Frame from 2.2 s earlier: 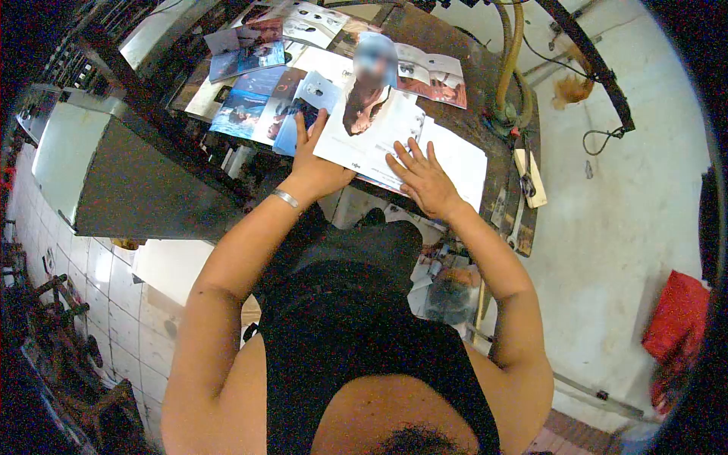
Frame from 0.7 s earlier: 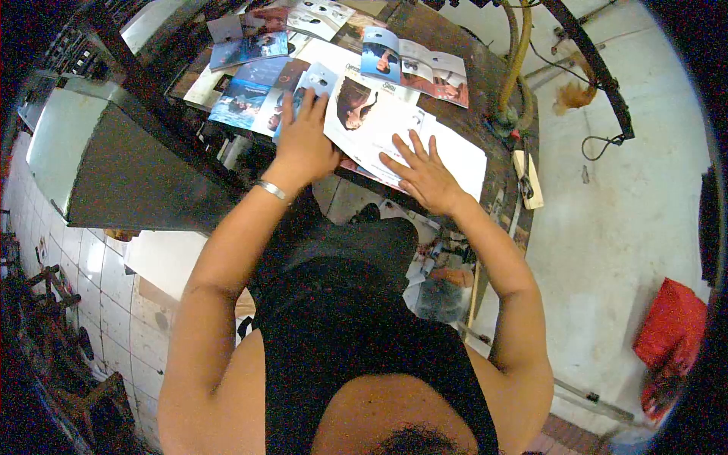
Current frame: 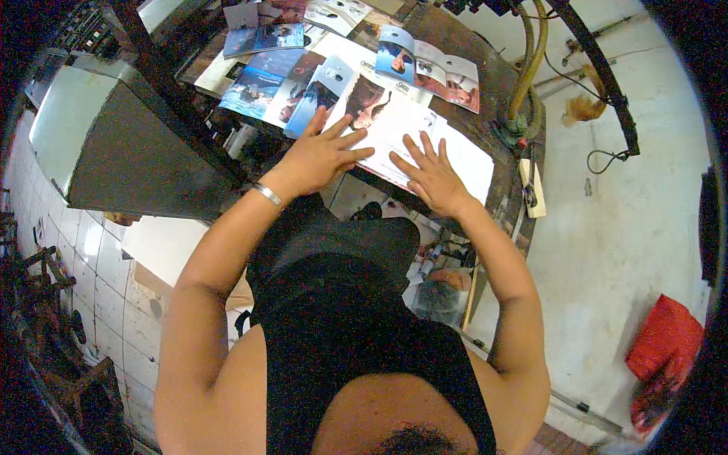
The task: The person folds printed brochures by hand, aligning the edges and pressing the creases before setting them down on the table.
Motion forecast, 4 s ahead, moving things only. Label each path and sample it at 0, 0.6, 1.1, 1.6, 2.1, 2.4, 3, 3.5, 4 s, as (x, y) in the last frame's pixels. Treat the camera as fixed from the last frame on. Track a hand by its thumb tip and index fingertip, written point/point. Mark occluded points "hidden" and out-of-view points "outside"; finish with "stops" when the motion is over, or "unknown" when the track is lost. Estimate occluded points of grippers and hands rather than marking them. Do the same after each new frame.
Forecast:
printed fold-out brochure: (409, 142) (409, 142) (412, 143) (418, 150) stops
left hand: (341, 168)/(372, 151) (355, 167)/(370, 152) (368, 156)/(370, 146) (374, 161)/(382, 159) stops

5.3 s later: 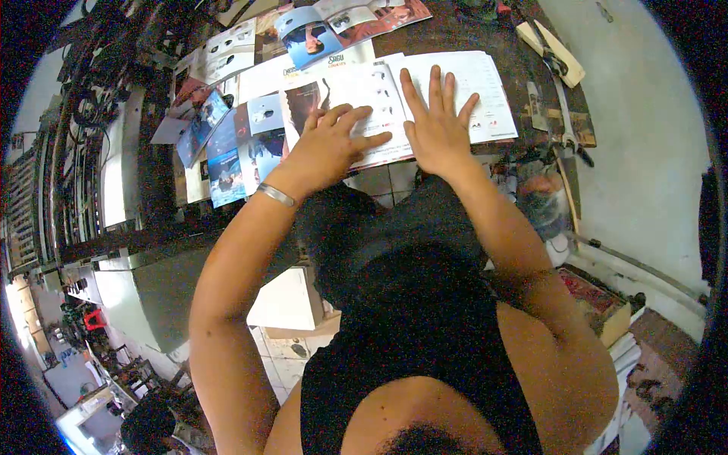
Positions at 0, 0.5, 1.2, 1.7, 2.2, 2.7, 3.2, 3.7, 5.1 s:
printed fold-out brochure: (396, 110) (397, 107) (397, 111) (381, 113) (381, 114) (393, 110) (394, 114) (371, 112) (397, 105)
left hand: (358, 153)/(389, 136) (354, 151)/(388, 135) (356, 155)/(387, 136) (322, 158)/(308, 136) (322, 164)/(296, 146) (371, 178)/(364, 144) (360, 178)/(367, 156) (310, 142)/(318, 128) (359, 142)/(360, 109)
right hand: (409, 120)/(407, 72) (389, 64)/(386, 26) (420, 145)/(407, 98) (415, 143)/(389, 110) (413, 146)/(388, 112) (411, 149)/(391, 110) (423, 166)/(401, 138) (468, 131)/(472, 87) (456, 88)/(450, 68)

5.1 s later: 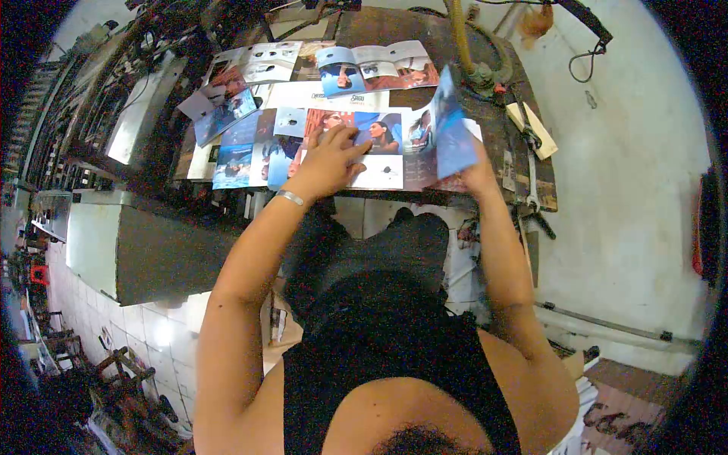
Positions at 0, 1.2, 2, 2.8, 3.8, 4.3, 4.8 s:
printed fold-out brochure: (398, 146) (357, 151) stops
left hand: (361, 168)/(368, 141) (316, 166)/(302, 125) (319, 166)/(313, 134) stops
right hand: (447, 142)/(446, 126) (398, 174)/(380, 146) (389, 169)/(379, 134) (391, 181)/(380, 136) unknown

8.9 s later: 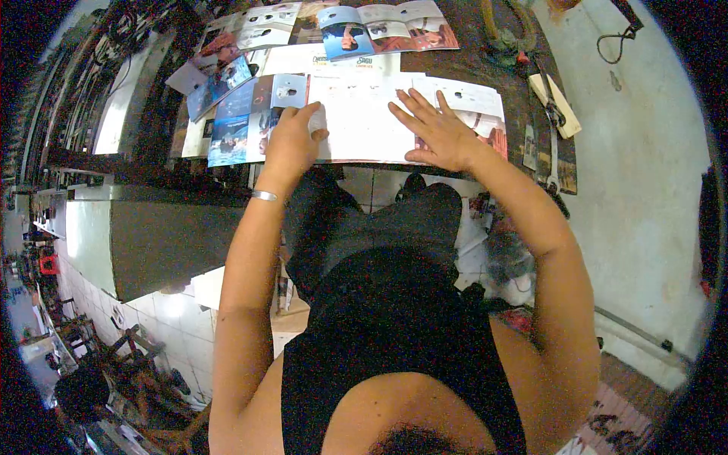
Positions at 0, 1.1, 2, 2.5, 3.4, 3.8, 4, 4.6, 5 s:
printed fold-out brochure: (363, 119) (366, 117) (362, 118) (363, 119) (361, 120) (364, 111) (364, 114) (384, 115) (385, 115)
left hand: (322, 133)/(316, 106) (368, 147)/(398, 143) (363, 148)/(403, 144) (364, 146)/(403, 142) (315, 129)/(303, 127) (324, 111)/(316, 103) (343, 110)/(349, 96) (376, 139)/(379, 104) (374, 138)/(379, 102)
right hand: (406, 158)/(392, 105) (406, 155)/(396, 101) (414, 80)/(427, 46) (416, 138)/(424, 95) (406, 150)/(398, 120) (404, 151)/(395, 119) (404, 153)/(390, 121) (408, 148)/(414, 94) (416, 132)/(419, 81)

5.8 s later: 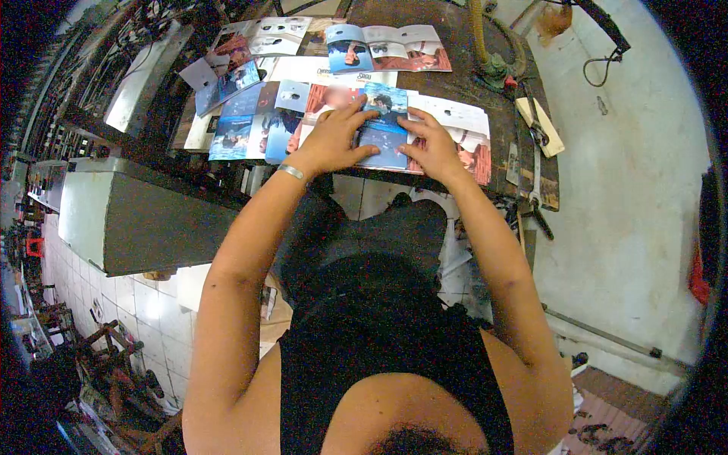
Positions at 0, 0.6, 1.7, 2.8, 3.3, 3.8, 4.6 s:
left hand: (374, 151)/(375, 111) (373, 151)/(375, 114) (366, 151)/(374, 116) (365, 152)/(373, 116) (366, 152)/(373, 118) (363, 149)/(369, 130) (355, 156)/(367, 101)

